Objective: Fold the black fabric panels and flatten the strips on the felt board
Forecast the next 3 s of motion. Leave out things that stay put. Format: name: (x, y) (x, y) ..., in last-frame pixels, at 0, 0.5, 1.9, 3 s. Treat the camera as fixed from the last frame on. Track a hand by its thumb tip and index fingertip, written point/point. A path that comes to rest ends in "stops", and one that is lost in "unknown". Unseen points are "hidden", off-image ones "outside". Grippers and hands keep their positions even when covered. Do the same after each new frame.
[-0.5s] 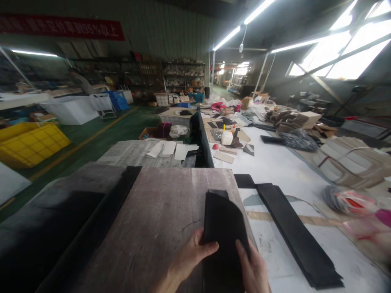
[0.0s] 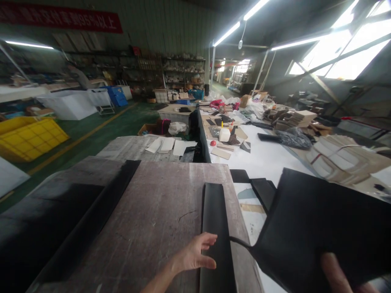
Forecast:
black fabric panel: (206, 220) (191, 217) hidden hidden
left hand: (214, 264)/(218, 237) (174, 259)/(178, 227) unknown

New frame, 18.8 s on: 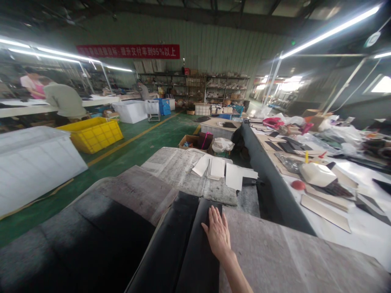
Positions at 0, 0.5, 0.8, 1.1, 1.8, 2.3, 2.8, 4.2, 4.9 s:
right hand: (203, 223)/(210, 210) (205, 225)/(209, 212) (215, 225)/(212, 213) (216, 225)/(212, 213) (219, 224)/(213, 214) (217, 224)/(213, 213) (217, 224)/(213, 214) (220, 226)/(211, 217) (225, 222)/(217, 215)

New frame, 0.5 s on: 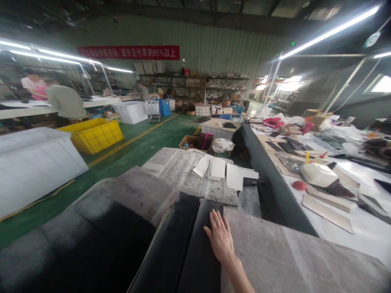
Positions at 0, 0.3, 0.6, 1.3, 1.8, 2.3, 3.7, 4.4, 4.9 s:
right hand: (207, 225)/(210, 213) (216, 226)/(213, 213) (217, 225)/(213, 213) (220, 225)/(214, 214) (218, 224)/(214, 214) (218, 225)/(214, 214) (222, 226)/(212, 217) (227, 223)/(218, 215) (219, 236)/(213, 227)

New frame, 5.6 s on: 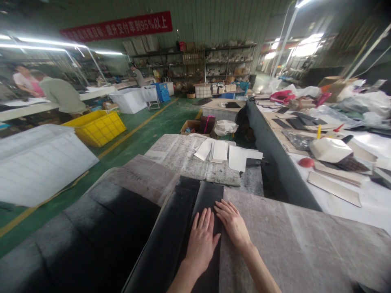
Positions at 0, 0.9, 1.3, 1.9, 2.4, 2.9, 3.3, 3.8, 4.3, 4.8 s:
left hand: (219, 233)/(215, 213) (212, 245)/(212, 224) (212, 245)/(212, 224) (215, 245)/(212, 225) (215, 246)/(211, 225) (213, 249)/(212, 222) (213, 252)/(212, 224) (217, 256)/(212, 225) stops
right hand: (219, 214)/(213, 207) (220, 214)/(214, 206) (221, 213)/(218, 211) (219, 213)/(217, 214) (219, 213)/(217, 214) (217, 220)/(209, 215) (217, 220)/(209, 215) (219, 219)/(209, 215) (219, 219)/(209, 215) (221, 218)/(211, 213)

